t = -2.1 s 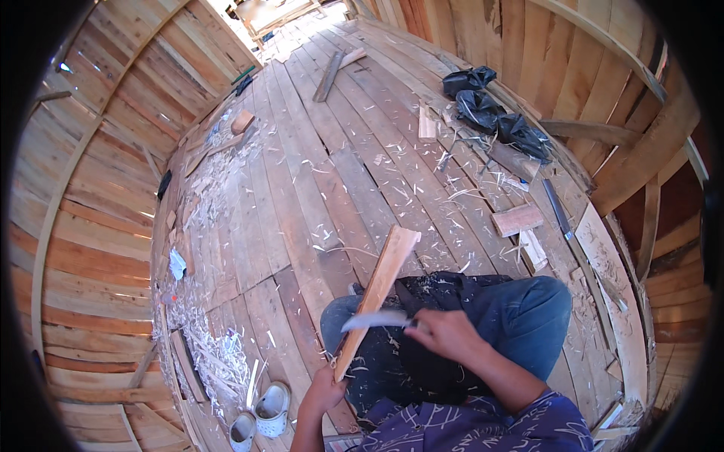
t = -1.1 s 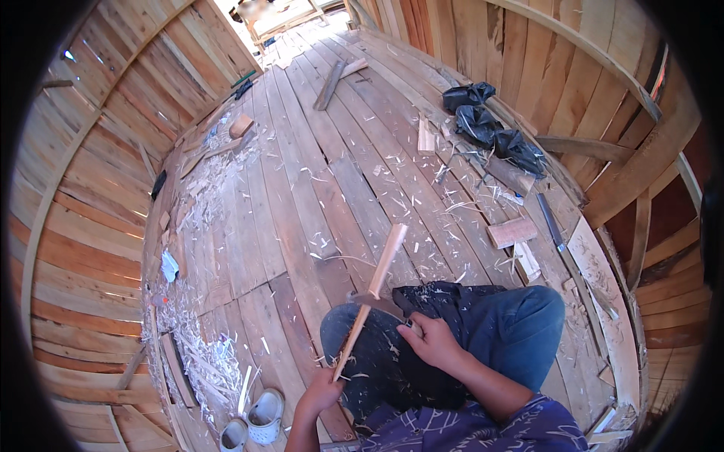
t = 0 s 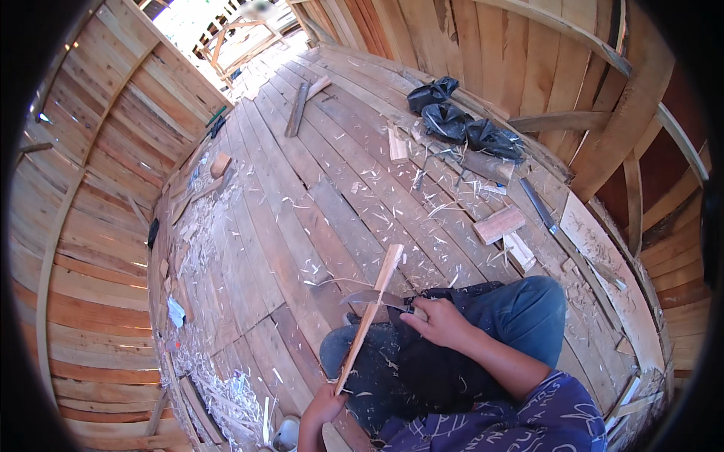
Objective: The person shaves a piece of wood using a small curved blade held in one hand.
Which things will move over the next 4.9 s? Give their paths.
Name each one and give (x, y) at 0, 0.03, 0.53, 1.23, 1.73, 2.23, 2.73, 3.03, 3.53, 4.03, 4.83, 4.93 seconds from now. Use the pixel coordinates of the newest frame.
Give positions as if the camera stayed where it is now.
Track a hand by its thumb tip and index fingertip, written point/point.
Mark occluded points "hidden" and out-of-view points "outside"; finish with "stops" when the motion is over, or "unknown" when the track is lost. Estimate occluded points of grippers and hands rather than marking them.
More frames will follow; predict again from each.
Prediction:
thin wooden plank: (372, 308) (372, 308) (369, 311) (369, 312) (373, 311) (375, 318) (386, 318) (390, 320) (388, 316) stops
curved knife with wooden handle: (391, 301) (393, 300) (366, 336) (464, 242) (424, 301) (419, 319) (408, 345) (436, 285) (388, 348) (463, 264) (403, 305) (393, 322)
left hand: (345, 396)/(345, 400) (345, 396)/(345, 400) (346, 394)/(347, 396) (343, 387)/(347, 376) (345, 386)/(347, 375) (350, 391)/(349, 383) stops
right hand: (404, 319)/(416, 313) (403, 320)/(413, 314) (387, 350)/(398, 338) (473, 268)/(481, 257) (434, 316)/(435, 305) (441, 337)/(440, 339) (435, 354)/(425, 345) (450, 327)/(452, 313) (414, 362)/(410, 346) (454, 303)/(457, 289) (420, 331)/(426, 317) (415, 338)/(420, 324)

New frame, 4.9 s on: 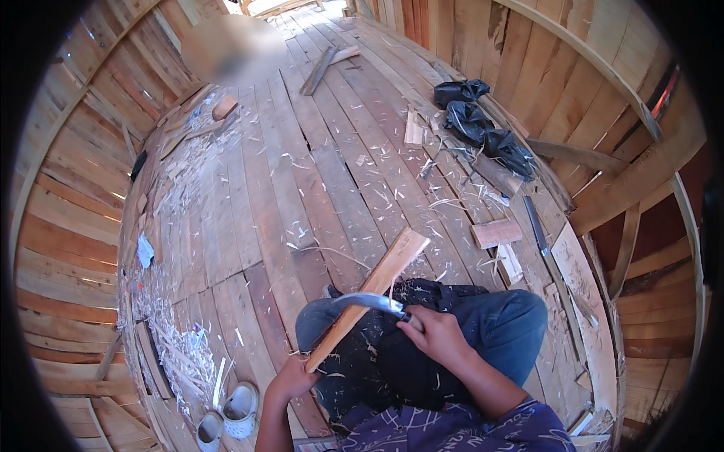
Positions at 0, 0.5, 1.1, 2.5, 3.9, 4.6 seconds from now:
thin wooden plank: (370, 295) (360, 298) (366, 294) (356, 283) (347, 283) (357, 277)
curved knife with wooden handle: (382, 304) (428, 251) (361, 326) (365, 306) (465, 197) (373, 290)
left hand: (316, 374)/(320, 365) (314, 375)/(317, 367) (314, 375)/(318, 366) (313, 373)/(318, 367) (328, 380)/(325, 380) (336, 371)/(328, 380)
right hand: (402, 326)/(410, 312) (455, 282)/(455, 282) (389, 336)/(401, 328) (383, 322)/(402, 316) (448, 230)/(459, 239) (390, 306)/(414, 302)

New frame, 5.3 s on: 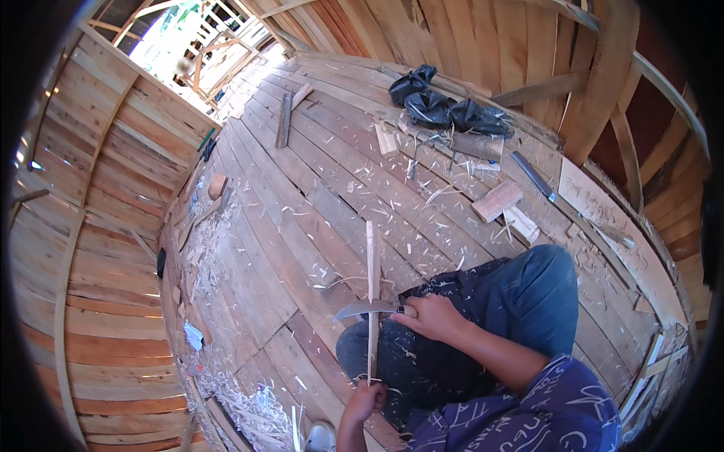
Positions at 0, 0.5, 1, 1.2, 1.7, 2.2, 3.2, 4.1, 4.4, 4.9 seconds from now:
curved knife with wooden handle: (379, 306) (382, 315) (379, 343) (396, 297) (413, 251) (390, 318) (385, 336) (389, 317) (390, 330) (391, 313)
right hand: (392, 320)/(414, 312) (412, 326)/(419, 311) (414, 339)/(412, 323) (423, 302)/(426, 289) (432, 283)/(438, 264) (417, 326)/(426, 320) (410, 353)/(427, 357) (413, 342)/(427, 346) (418, 349)/(432, 350) (413, 337)/(422, 342)

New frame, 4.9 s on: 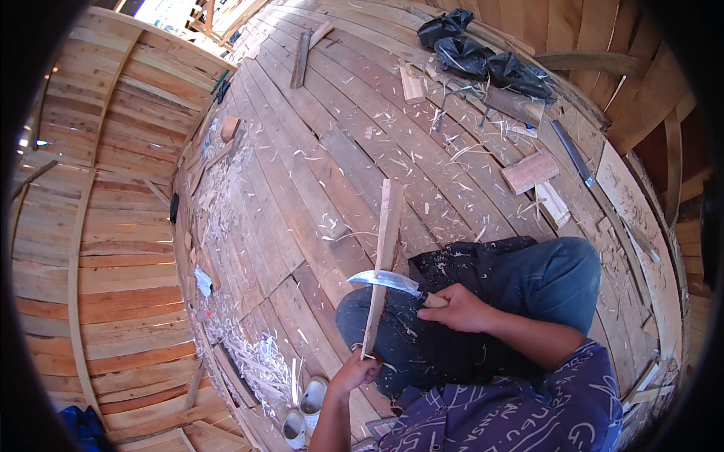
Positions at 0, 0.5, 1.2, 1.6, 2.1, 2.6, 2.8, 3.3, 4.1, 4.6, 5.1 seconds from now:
curved knife with wooden handle: (399, 284) (450, 216) (401, 281) (429, 244) (400, 280) (395, 297) (403, 272) (416, 268) (410, 279) (413, 268) (408, 277)
right hand: (419, 315)/(429, 319) (451, 261)/(468, 274) (420, 308)/(432, 317) (438, 284)/(451, 291) (423, 304)/(433, 302) (423, 313)/(433, 317) (425, 298)/(432, 304) (434, 298)/(445, 293) (432, 298)/(447, 312) (436, 291)/(444, 276) (433, 291)/(439, 310)

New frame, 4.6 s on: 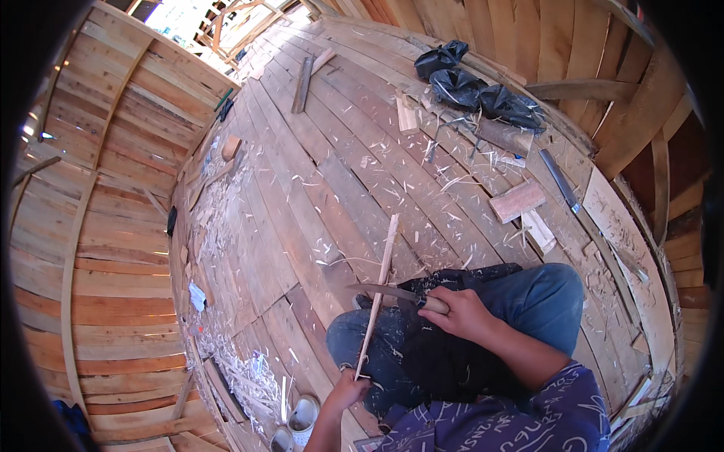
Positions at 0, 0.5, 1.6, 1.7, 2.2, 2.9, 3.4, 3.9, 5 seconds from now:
curved knife with wooden handle: (400, 294) (396, 302) (384, 337) (383, 337) (453, 222) (443, 237) (389, 285) (387, 326) (398, 292)
right hand: (421, 315)/(430, 302) (419, 315)/(425, 332) (412, 350)/(418, 343) (411, 351)/(418, 344) (468, 268)/(470, 281) (452, 279)/(457, 289) (415, 316)/(418, 301) (415, 334)/(416, 319) (415, 320)/(423, 310)

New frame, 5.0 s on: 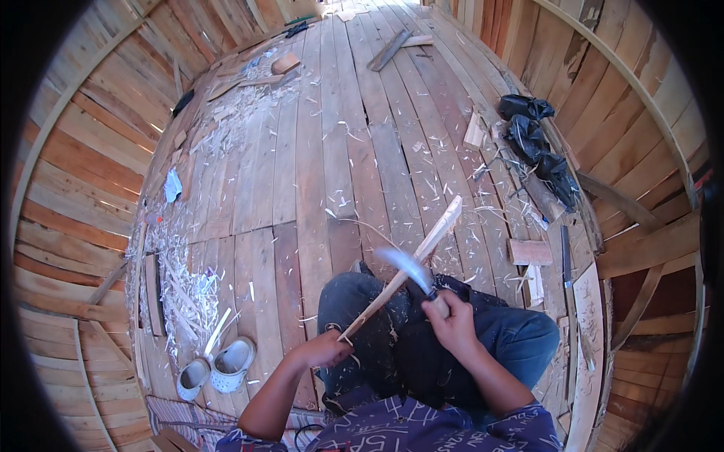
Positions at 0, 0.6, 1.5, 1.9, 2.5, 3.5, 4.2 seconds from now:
thin wooden plank: (405, 271) (397, 261) (455, 278) (539, 288) (551, 284) (538, 252) (528, 274)
curved knife with wooden handle: (417, 275) (424, 287) (545, 323) (537, 353) (644, 386) (575, 306) (567, 290)
left hand: (351, 346)/(340, 356) (348, 345)/(346, 350) (378, 365)/(375, 369) (454, 367)/(457, 361) (462, 362)/(460, 353) (449, 345)/(457, 340) (458, 372)/(455, 361)
right hand: (424, 308)/(432, 301) (432, 314)/(423, 315) (529, 355)/(522, 345) (518, 385)/(512, 386) (620, 395)/(608, 402) (559, 345)/(572, 335) (561, 347)/(575, 336)

